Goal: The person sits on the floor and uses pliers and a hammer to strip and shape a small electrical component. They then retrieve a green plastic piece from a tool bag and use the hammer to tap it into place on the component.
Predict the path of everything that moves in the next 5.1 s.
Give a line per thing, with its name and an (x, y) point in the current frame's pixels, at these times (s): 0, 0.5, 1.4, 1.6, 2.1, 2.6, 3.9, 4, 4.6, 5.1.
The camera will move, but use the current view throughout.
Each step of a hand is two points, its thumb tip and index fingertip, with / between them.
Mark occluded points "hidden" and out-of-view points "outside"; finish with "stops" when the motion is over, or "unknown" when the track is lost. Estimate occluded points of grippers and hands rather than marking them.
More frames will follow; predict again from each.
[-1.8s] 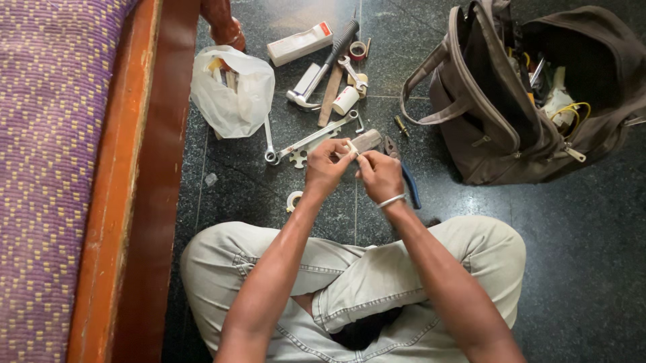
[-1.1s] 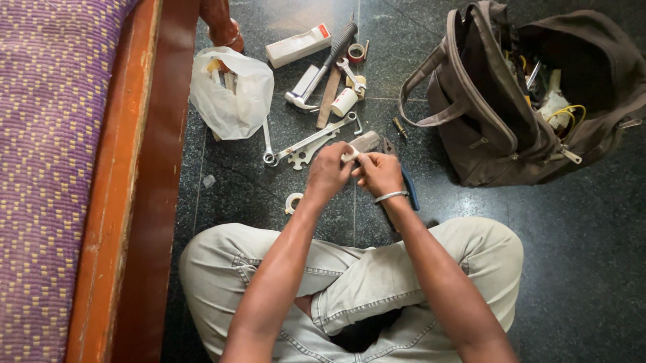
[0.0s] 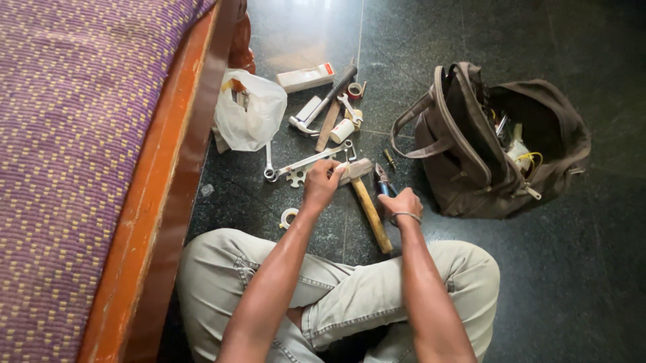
blue-handled pliers: (385, 187) (407, 172) (378, 167) (373, 172) (389, 163) (374, 175) (387, 172) (374, 181) (398, 164) (374, 179)
small white plastic piece: (341, 168) (347, 166) (354, 169) stops
left hand: (342, 169)/(339, 167) (349, 166)/(344, 162) (353, 172)/(351, 166) stops
right hand: (381, 198)/(401, 197) (420, 184)/(400, 185) (377, 191)/(395, 168) (376, 197)/(390, 174) (377, 187)/(400, 169) (374, 202)/(388, 186) (376, 193)/(397, 180) (370, 206)/(388, 190) (380, 186)/(405, 174) (373, 205)/(391, 187)

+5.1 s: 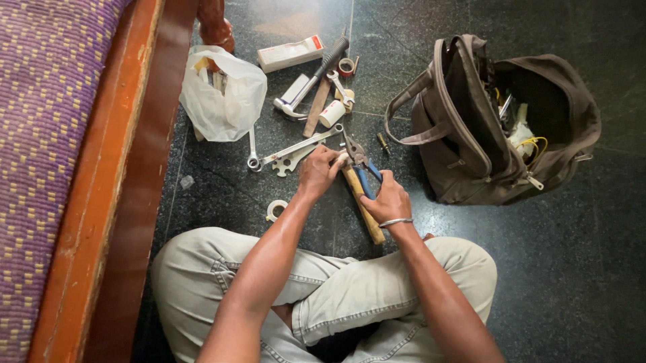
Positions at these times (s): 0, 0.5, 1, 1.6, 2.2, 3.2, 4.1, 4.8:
blue-handled pliers: (361, 166) (365, 167) (366, 167) (357, 162) (386, 169) (450, 166) stops
small white plastic piece: (342, 157) (343, 156) (343, 156) (343, 156) (337, 151) (364, 176) (504, 141) hidden
left hand: (343, 162)/(340, 155) (342, 160)/(340, 156) (342, 160)/(338, 155) (341, 162)/(339, 156) (335, 153)/(338, 151) (361, 179)/(363, 176) (355, 172)/(356, 170) (347, 180)/(346, 172)
right hand: (360, 195)/(380, 174) (363, 189)/(357, 181) (362, 186)/(361, 184) (360, 190)/(380, 167) (370, 191)/(394, 185) (369, 173)/(374, 171) (505, 141)/(515, 138) (479, 148)/(483, 147)

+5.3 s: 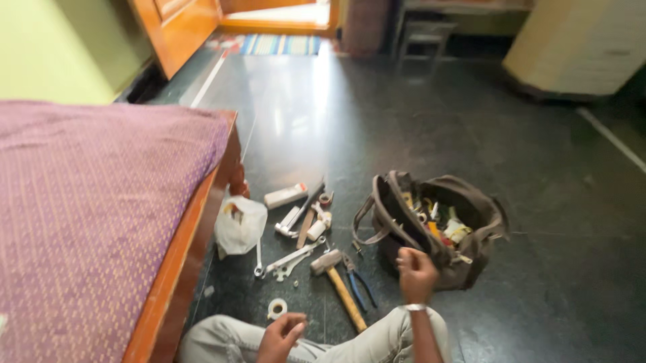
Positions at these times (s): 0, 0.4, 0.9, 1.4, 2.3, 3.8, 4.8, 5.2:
brass anchor bolt: (357, 248) (357, 248) (357, 248) (357, 248) (357, 248) (357, 248) (357, 248) (335, 186)
left hand: (302, 324)/(304, 318) (269, 339)/(276, 331) (273, 274)/(278, 266) (259, 341)/(261, 327) (277, 353)/(277, 337) (275, 267)/(260, 244) (280, 229)/(276, 224) (282, 231)/(285, 226)
right hand: (405, 251)/(404, 252) (466, 298)/(460, 298) (466, 347)/(464, 347) (486, 356)/(489, 356) (373, 311)/(373, 311) (298, 246)/(303, 239) (345, 197)/(349, 189) (346, 199)/(345, 197)

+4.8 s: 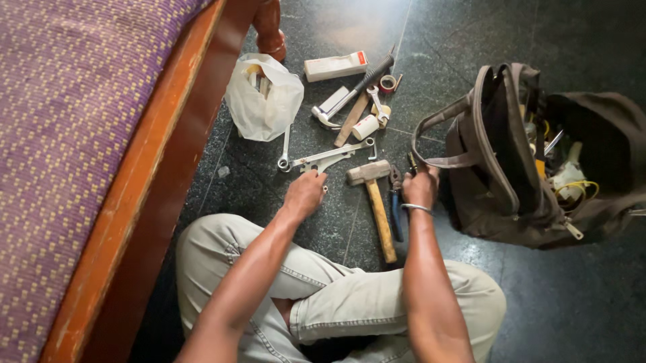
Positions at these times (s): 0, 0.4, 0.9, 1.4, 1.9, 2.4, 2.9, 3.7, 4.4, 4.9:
brass anchor bolt: (412, 162) (410, 168) (400, 166) (392, 176) (370, 223) (364, 232) (352, 240) (336, 222) (340, 219) (340, 216)
small metal nut: (325, 189) hidden hidden hidden (343, 213) (337, 222) (333, 226) (325, 211) (334, 214) (331, 209)
left hand: (323, 191)/(321, 184) (324, 194)/(330, 189) (330, 195)/(326, 187) (329, 194)/(327, 188) (338, 221)/(340, 213) (336, 233)/(337, 223) (332, 238)/(335, 225) (318, 203)/(313, 219) (332, 215)/(329, 213) (326, 210)/(327, 209)
right hand: (408, 174)/(417, 167) (408, 177)/(407, 174) (401, 171)/(404, 166) (390, 189)/(395, 159) (369, 227)/(378, 208) (357, 234)/(375, 222) (347, 241)/(348, 229) (337, 226)/(339, 223) (340, 223)/(342, 220) (341, 220)/(342, 219)

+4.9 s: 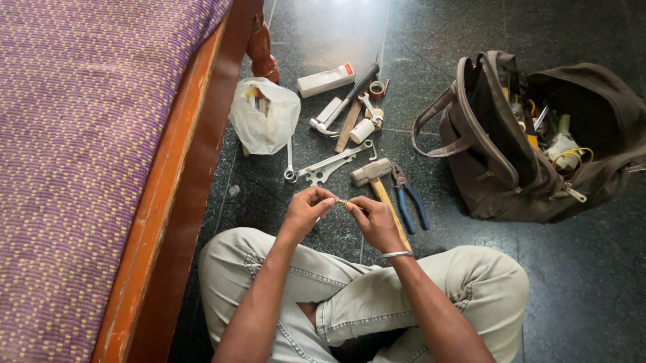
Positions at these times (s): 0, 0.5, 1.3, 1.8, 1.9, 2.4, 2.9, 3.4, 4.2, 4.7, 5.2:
brass anchor bolt: (345, 203) (345, 202) (349, 199) (357, 188) (355, 187) (352, 188) (354, 186) (354, 184) (350, 182) (353, 185) (355, 186)
small metal nut: (337, 200) (337, 199) (340, 198) (344, 187) (342, 186) (343, 188) (342, 185) (341, 183) (339, 179) (343, 183) (346, 184)
left hand: (333, 201)/(333, 200) (333, 201)/(332, 200) (339, 202)/(339, 198) (342, 187)/(342, 185) (340, 187)/(340, 185) (343, 189)/(341, 186) (342, 185)/(340, 183) (341, 185)/(340, 181) (335, 180)/(336, 172) (341, 188)/(342, 180) (343, 182)/(342, 188)
right hand: (347, 206)/(348, 206) (347, 207)/(350, 202) (351, 201)/(354, 196) (361, 193)/(362, 183) (362, 192)/(362, 183) (361, 187)/(361, 190) (360, 190)/(363, 184) (357, 191)/(362, 182) (362, 185)/(359, 190) stops

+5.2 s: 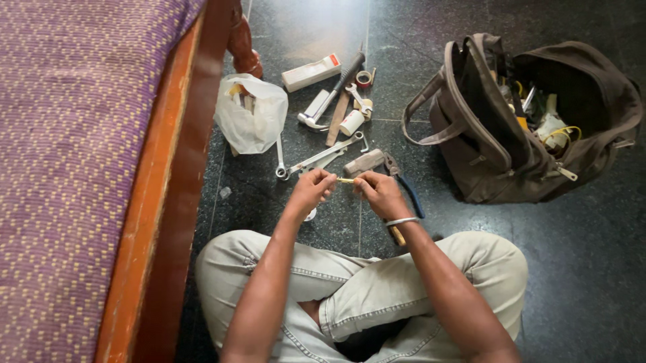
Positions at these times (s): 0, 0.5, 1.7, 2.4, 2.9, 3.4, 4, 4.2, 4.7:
left hand: (334, 177)/(333, 183) (331, 171)/(331, 189) (331, 171)/(336, 174) (326, 174)/(329, 178) (334, 168)/(334, 166) (330, 173)/(332, 172) (328, 178)/(330, 178) (329, 179)/(330, 177) (326, 174)/(328, 184)
right hand: (356, 181)/(355, 187) (359, 182)/(357, 188) (350, 182)/(353, 189) (343, 195)/(350, 195) (341, 186)/(347, 187) (343, 194)/(350, 191) (350, 195)/(358, 195) stops

